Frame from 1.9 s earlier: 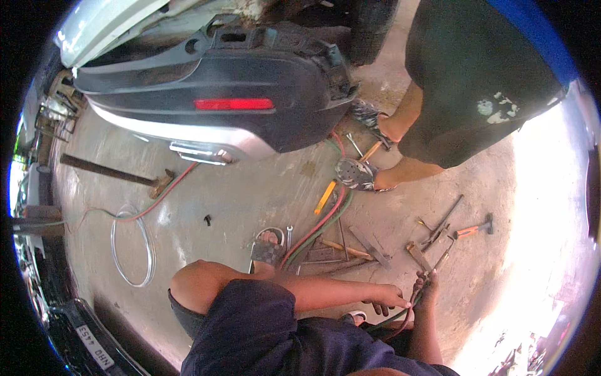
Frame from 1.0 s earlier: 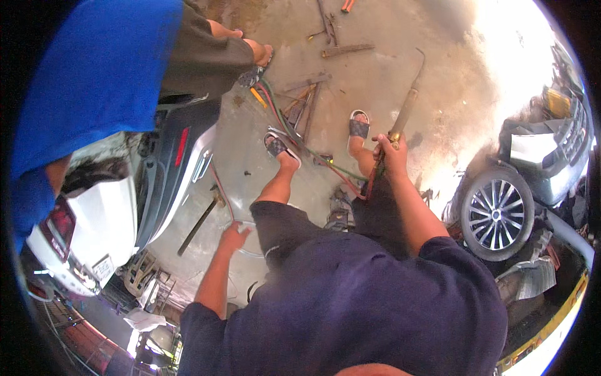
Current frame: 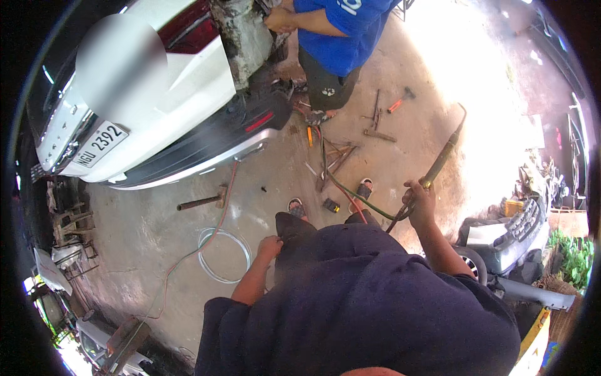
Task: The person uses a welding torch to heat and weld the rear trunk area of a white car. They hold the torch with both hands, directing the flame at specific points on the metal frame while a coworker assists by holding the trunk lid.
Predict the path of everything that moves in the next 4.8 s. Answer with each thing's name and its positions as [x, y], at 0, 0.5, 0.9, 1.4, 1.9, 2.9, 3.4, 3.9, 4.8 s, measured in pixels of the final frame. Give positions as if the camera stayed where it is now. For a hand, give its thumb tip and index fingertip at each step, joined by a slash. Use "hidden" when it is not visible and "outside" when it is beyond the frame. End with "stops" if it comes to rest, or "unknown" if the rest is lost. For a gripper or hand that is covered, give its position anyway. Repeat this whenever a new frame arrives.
brass welding torch with hoses: [439, 163] [525, 162] [503, 151] [521, 141] [525, 126] hidden hidden hidden [475, 165]
left hand: [281, 241]/[279, 241] [364, 191]/[359, 150] [436, 192]/[430, 177] [481, 164]/[476, 171] [487, 158]/[479, 168] [369, 192]/[355, 169] [306, 235]/[286, 226] [307, 235]/[290, 229] [76, 159]/[91, 151]
right hand: [415, 181]/[419, 180] [484, 168]/[491, 158] [490, 147]/[493, 147] [512, 138]/[510, 137] [515, 127]/[511, 121] unknown

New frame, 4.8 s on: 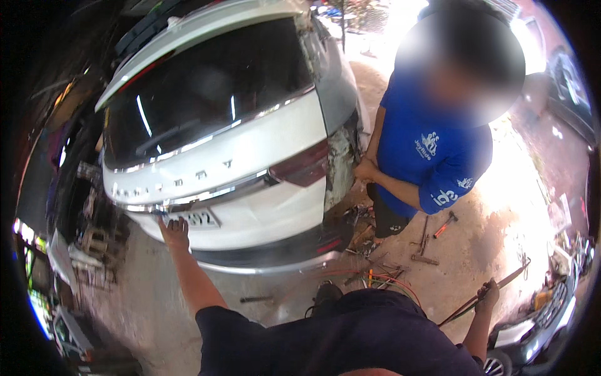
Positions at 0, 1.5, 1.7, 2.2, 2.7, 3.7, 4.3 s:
brass welding torch with hoses: [504, 281] [450, 311] [454, 307] [445, 312] hidden hidden hidden
left hand: [159, 220]/[173, 218] [148, 204]/[161, 196] [147, 202]/[159, 196] [150, 205]/[161, 199] [147, 208]/[159, 208] [232, 0]/outside outside
right hand: [494, 277]/[492, 282] [444, 305]/[441, 308] [440, 306]/[438, 309] [440, 306]/[437, 310] [436, 307]/[433, 310] [441, 286]/[438, 291] [440, 268]/[436, 272]

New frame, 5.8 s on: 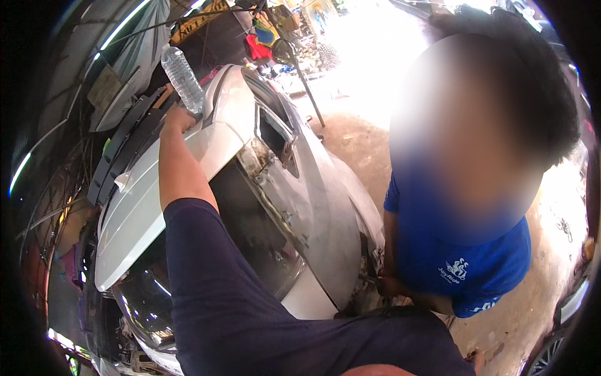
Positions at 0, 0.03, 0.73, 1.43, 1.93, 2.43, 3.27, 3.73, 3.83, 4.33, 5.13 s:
brass welding torch with hoses: hidden hidden hidden hidden hidden [491, 343] [483, 343] [476, 328] [475, 326] [468, 340] [436, 370]
white car tailgate: [160, 320] [160, 320] [160, 320] [160, 320] [227, 371] [228, 369] [202, 360] outside outside hidden hidden
left hand: [192, 124]/[194, 115] [191, 125]/[192, 116] [168, 149]/[151, 123] [168, 355]/[172, 360] [199, 370]/[206, 358] [197, 371]/[202, 357] outside outside outside outside [310, 307]/[306, 308]
right hand: [479, 345]/[475, 351] [479, 345]/[475, 351] [489, 332]/[487, 337] [498, 326]/[497, 331] [500, 333]/[498, 338] [483, 345]/[483, 349] [475, 353]/[475, 355] [473, 342]/[474, 344] [472, 340]/[474, 343] [463, 355]/[465, 358] outside

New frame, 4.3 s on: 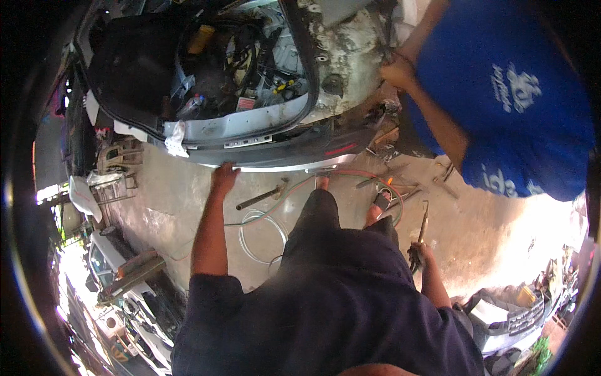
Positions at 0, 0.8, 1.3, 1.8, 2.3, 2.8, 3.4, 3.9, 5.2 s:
brass welding torch with hoses: [423, 228] [379, 236] [383, 238] [379, 240] [384, 226] [374, 201] [317, 119] [312, 121] [326, 105]
yellow and black screwdriver: [282, 87] [282, 87] [282, 87] [282, 87] [272, 104] [261, 125] stops
left hand: [236, 174]/[230, 169] [280, 87]/[275, 88] [260, 92]/[255, 87] [263, 90]/[259, 88] [295, 94]/[287, 93] [261, 129]/[254, 123] [239, 119]/[232, 111] outside outside
right hand: [409, 241]/[408, 246] [362, 261]/[368, 261] [364, 256]/[371, 258] [361, 259]/[366, 261] [366, 249]/[376, 251] [375, 245]/[379, 234] [321, 170]/[321, 154] [316, 165]/[316, 151] [322, 156]/[321, 140]

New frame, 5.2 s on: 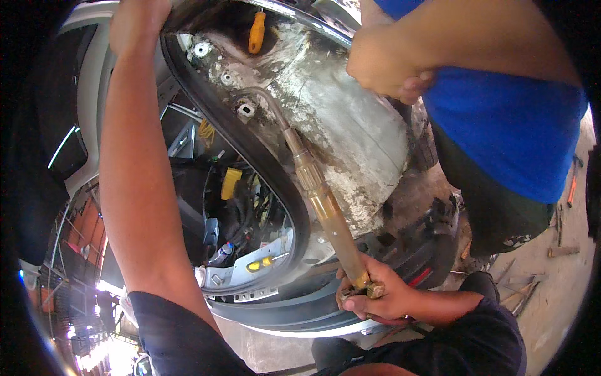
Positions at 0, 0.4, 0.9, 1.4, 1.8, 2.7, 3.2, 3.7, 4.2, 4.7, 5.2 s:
brass welding torch with hoses: [325, 207] [316, 188] [338, 148] [331, 142] [343, 147] [388, 220] [388, 223] [404, 240] [439, 238] [432, 246] [435, 244]
small coil of silver wire: hidden hidden hidden hidden hidden [260, 260] [263, 261] [246, 275] stops
gold and black lighter: hidden hidden hidden hidden hidden hidden hidden [373, 335] [266, 242] [252, 195] [241, 192]
left hand: [143, 1]/[136, 6] outside/[136, 6] outside/[137, 4] [137, 2]/[135, 8] outside [269, 265]/[253, 252] [273, 270]/[255, 255] [366, 349]/[376, 331] [263, 255]/[277, 226] [237, 190]/[255, 178] [212, 180]/[237, 175]
right hand: [342, 305]/[339, 275] [331, 295]/[326, 262] [330, 274]/[328, 232] [325, 265]/[326, 229] [331, 286]/[336, 244] [382, 323]/[386, 291] [382, 327]/[386, 299] [391, 336]/[397, 309] [406, 328]/[420, 296] stops

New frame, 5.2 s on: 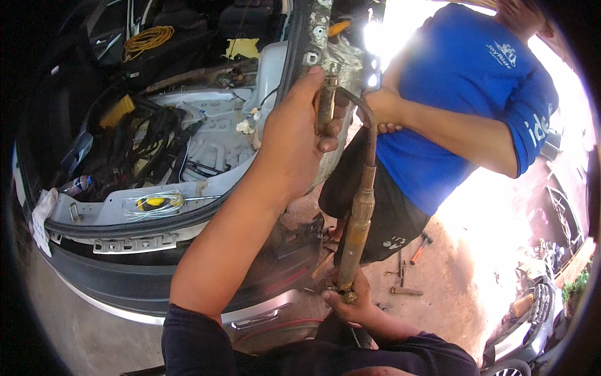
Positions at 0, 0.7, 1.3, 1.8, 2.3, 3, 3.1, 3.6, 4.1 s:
brass welding torch with hoses: [359, 224] [365, 216] [355, 176] [315, 190] [308, 194] [309, 198] [313, 200] [298, 174] [339, 96]
gold and black lighter: [326, 102] [326, 140] [326, 184] [285, 198] [281, 203] [286, 206] [291, 205] outside outside
left hand: [310, 73]/[339, 91] [324, 98]/[342, 114] [383, 206]/[372, 184] [352, 213]/[337, 185] [354, 220]/[334, 189] [349, 222]/[332, 192] [352, 223]/[335, 191] [321, 102]/[307, 90] outside
right hand: [322, 295]/[335, 269] [324, 288]/[333, 265] [309, 293]/[310, 265] [328, 333]/[325, 319] [325, 331]/[328, 322] [314, 328]/[319, 316] [314, 328]/[319, 316] [328, 333]/[334, 320] [371, 342]/[373, 321]

